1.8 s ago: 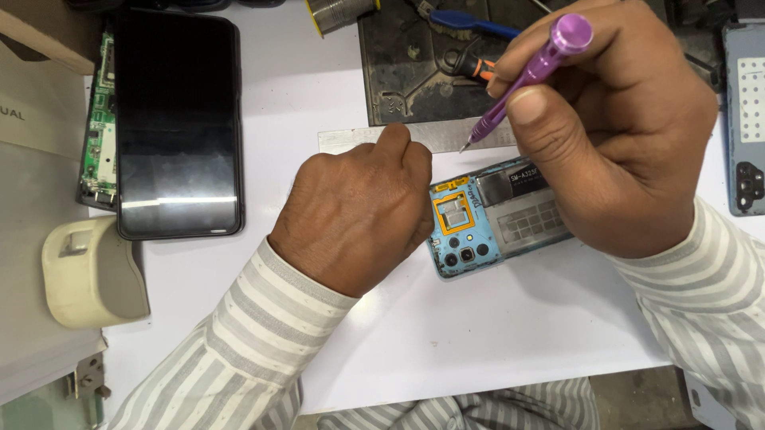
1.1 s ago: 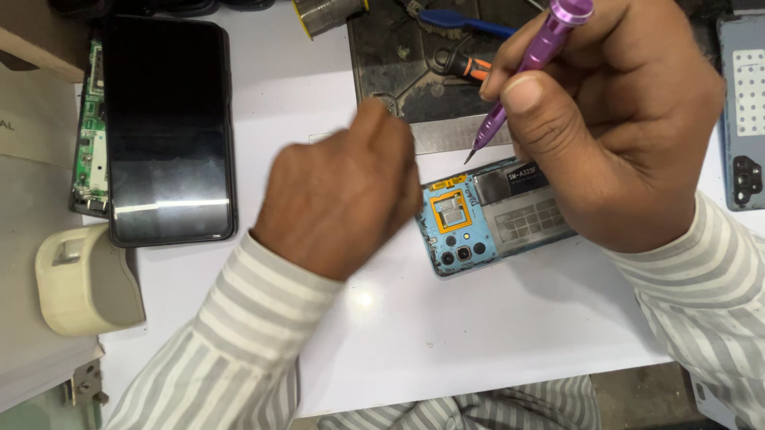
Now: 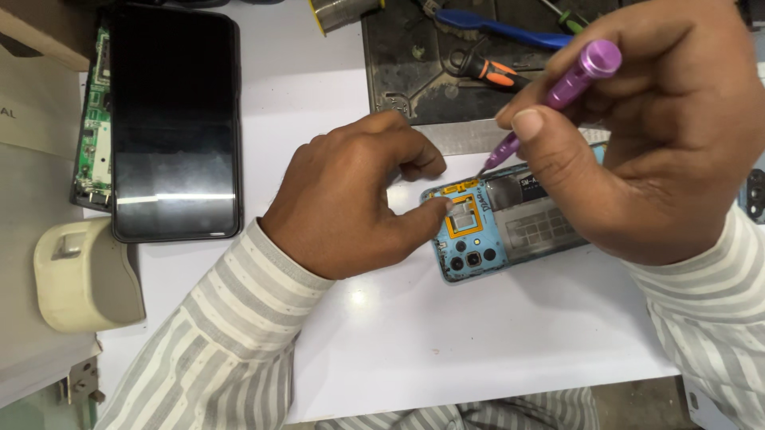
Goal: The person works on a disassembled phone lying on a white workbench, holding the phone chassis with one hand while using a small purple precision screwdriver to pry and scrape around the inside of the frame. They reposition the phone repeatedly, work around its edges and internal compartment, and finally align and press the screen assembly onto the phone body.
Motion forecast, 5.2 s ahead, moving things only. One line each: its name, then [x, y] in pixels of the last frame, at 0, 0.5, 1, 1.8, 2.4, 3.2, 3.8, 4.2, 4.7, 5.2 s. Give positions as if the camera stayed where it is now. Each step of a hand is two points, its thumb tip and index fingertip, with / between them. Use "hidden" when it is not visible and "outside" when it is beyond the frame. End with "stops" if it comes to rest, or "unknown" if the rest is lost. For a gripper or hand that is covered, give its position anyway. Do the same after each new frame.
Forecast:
light blue disassembled phone: [528, 213] [527, 212] [525, 210] [527, 212] [527, 213] [527, 212] [528, 212] [534, 199] [492, 193] [485, 194]
purple precision screwdriver: [545, 112] [550, 118] [549, 116] [553, 117] [537, 122] [558, 114] [600, 119] [602, 183] [516, 212] [509, 218]
left hand: [436, 210]/[428, 175] [437, 220]/[430, 178] [436, 221]/[429, 179] [436, 219]/[429, 180] [436, 219]/[428, 180] [436, 219]/[430, 179] [442, 246]/[444, 181] [443, 262]/[468, 164] [427, 246]/[459, 147] [433, 238]/[456, 151]
right hand: [534, 106]/[588, 53] [538, 116]/[590, 68] [535, 112]/[587, 65] [558, 116]/[550, 47] [557, 103]/[541, 90] [586, 96]/[562, 70] [595, 89]/[591, 75] [619, 185]/[599, 129] [516, 219]/[522, 177] [495, 230]/[500, 183]

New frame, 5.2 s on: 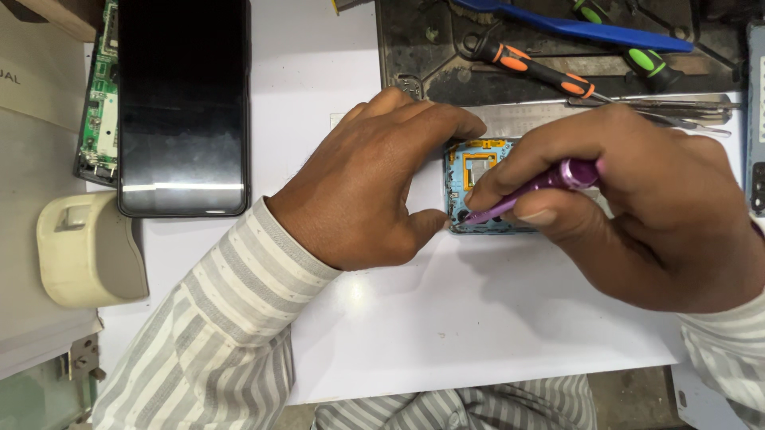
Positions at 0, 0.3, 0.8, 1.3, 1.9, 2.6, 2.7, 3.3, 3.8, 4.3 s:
light blue disassembled phone: [500, 174] [512, 179] [479, 185] [477, 250] [451, 201] [455, 202] [457, 182] [454, 179] [476, 190] [477, 168]
purple precision screwdriver: [526, 196] [514, 202] [480, 220] [482, 240] [509, 224] [544, 201] [536, 197] [471, 227] [537, 222] [505, 227]
left hand: [441, 222]/[470, 133] [452, 205]/[464, 139] [458, 204]/[468, 144] [487, 246]/[502, 224] [484, 252]/[502, 231] [430, 217]/[464, 175] [426, 204]/[448, 158] [430, 202]/[433, 142] [433, 200]/[441, 141] [478, 259]/[479, 227]
right hand: [511, 207]/[517, 161] [503, 239]/[556, 189] [497, 234]/[525, 194] [511, 231]/[550, 199] [512, 244]/[505, 211] [546, 242]/[497, 210] [510, 257]/[489, 205] [511, 254]/[488, 195] [555, 257]/[481, 238] [479, 251]/[494, 188]

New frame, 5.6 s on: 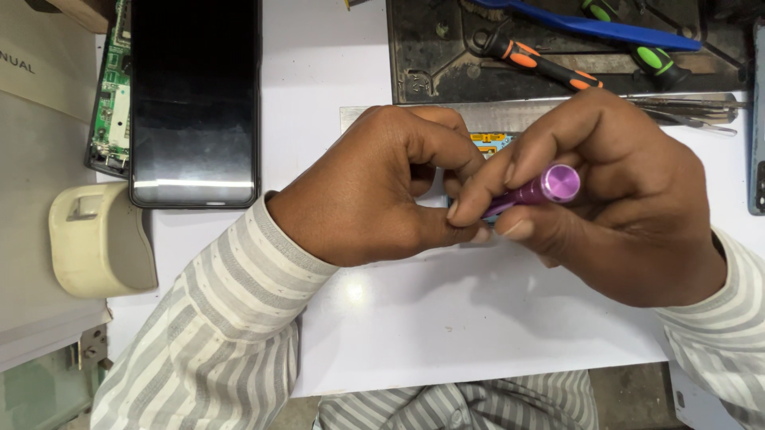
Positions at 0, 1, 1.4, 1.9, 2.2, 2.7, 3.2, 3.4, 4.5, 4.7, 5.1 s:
light blue disassembled phone: [493, 146] [500, 217] [502, 217] [503, 215] [468, 153] [480, 151] [477, 156] [479, 156] [556, 190] [556, 190] [562, 192]
purple precision screwdriver: [524, 195] [521, 197] [520, 189] [521, 191] [514, 202] [519, 192] [519, 186] [521, 187] [596, 119] [596, 116] [607, 115]
left hand: [483, 242]/[482, 207] [484, 244]/[485, 209] [483, 243]/[482, 208] [475, 238]/[482, 208] [432, 226]/[457, 205] [448, 227]/[456, 205] [431, 221]/[447, 200] [430, 223]/[445, 203] [453, 229]/[445, 214] [458, 230]/[448, 211] [428, 141]/[415, 133]
right hand: [513, 215]/[520, 170] [525, 227]/[501, 173] [525, 202]/[507, 169] [527, 206]/[515, 166] [545, 204]/[499, 184] [539, 219]/[519, 172] [540, 212]/[520, 157] [545, 197]/[524, 165] [647, 96]/[620, 67] [647, 96]/[617, 70] [659, 94]/[623, 68]

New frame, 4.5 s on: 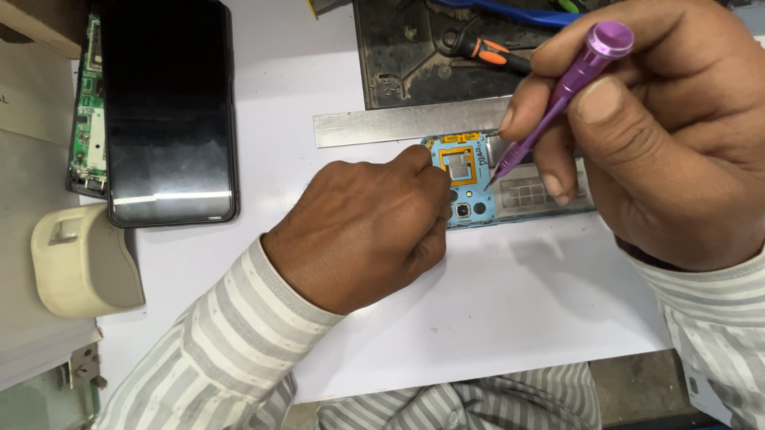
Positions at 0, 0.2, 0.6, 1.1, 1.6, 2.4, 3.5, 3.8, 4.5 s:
purple precision screwdriver: [555, 107] [555, 104] [566, 103] [568, 102] [572, 83] [564, 83] [566, 79] [580, 65] [576, 125]
left hand: [432, 226]/[423, 212] [437, 227]/[426, 209] [401, 140]/[388, 133] [378, 78]/[376, 71] [447, 189]/[442, 133] [455, 219]/[444, 129] [454, 220]/[443, 131] [455, 222]/[443, 131] [466, 231]/[451, 140]
right hand: [601, 81]/[574, 54] [601, 81]/[572, 57] [613, 78]/[578, 54] [615, 68]/[587, 61] [591, 63]/[625, 41] [594, 80]/[623, 51] [601, 53]/[589, 38] [650, 37]/[607, 49] [553, 180]/[564, 124]

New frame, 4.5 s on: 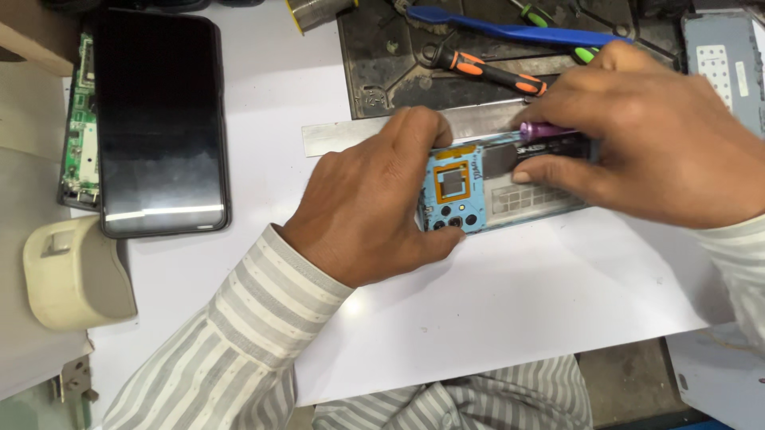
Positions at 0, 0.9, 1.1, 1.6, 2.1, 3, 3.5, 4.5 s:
light blue disassembled phone: [516, 179] [509, 177] [511, 178] [524, 181] [555, 209] [576, 181] [481, 183] [477, 161]
purple precision screwdriver: [552, 129] [532, 248] [540, 249] [633, 178] [612, 129] [600, 137] [589, 122] [613, 116]
left hand: [454, 232]/[436, 145] [394, 183]/[428, 156] [394, 193]/[434, 157] [459, 186]/[468, 155] [399, 171]/[444, 152] [463, 169]/[459, 139] [419, 121]/[424, 124] [439, 118]/[444, 99]
right hand: [534, 181]/[541, 128] [536, 201]/[530, 202] [542, 201]/[533, 198] [581, 203]/[569, 142] [573, 148]/[558, 158] [585, 158]/[549, 171] [590, 131]/[596, 115] [498, 159]/[490, 133]

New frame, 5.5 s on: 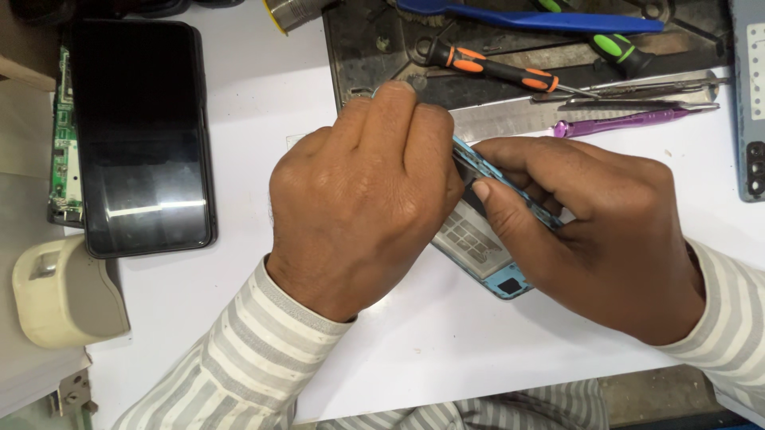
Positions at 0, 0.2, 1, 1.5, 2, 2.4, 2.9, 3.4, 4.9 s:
light blue disassembled phone: [469, 203] [470, 202] [534, 99] [494, 162] [486, 198] [494, 182] [563, 217] [583, 263] [551, 229]
left hand: [427, 138]/[417, 143] [423, 135]/[416, 143] [345, 89]/[335, 92] [419, 124]/[400, 22] [398, 191]/[374, 118] [490, 257]/[427, 248] [580, 344]/[548, 233] [534, 160]/[537, 85] [450, 144]/[469, 83]
right hand: [486, 189]/[487, 151] [488, 187]/[489, 149] [602, 68]/[604, 37] [542, 137]/[512, 122] [603, 187]/[544, 146] [554, 214]/[508, 202] [576, 282]/[528, 190] [622, 276]/[488, 248] [599, 207]/[539, 211]

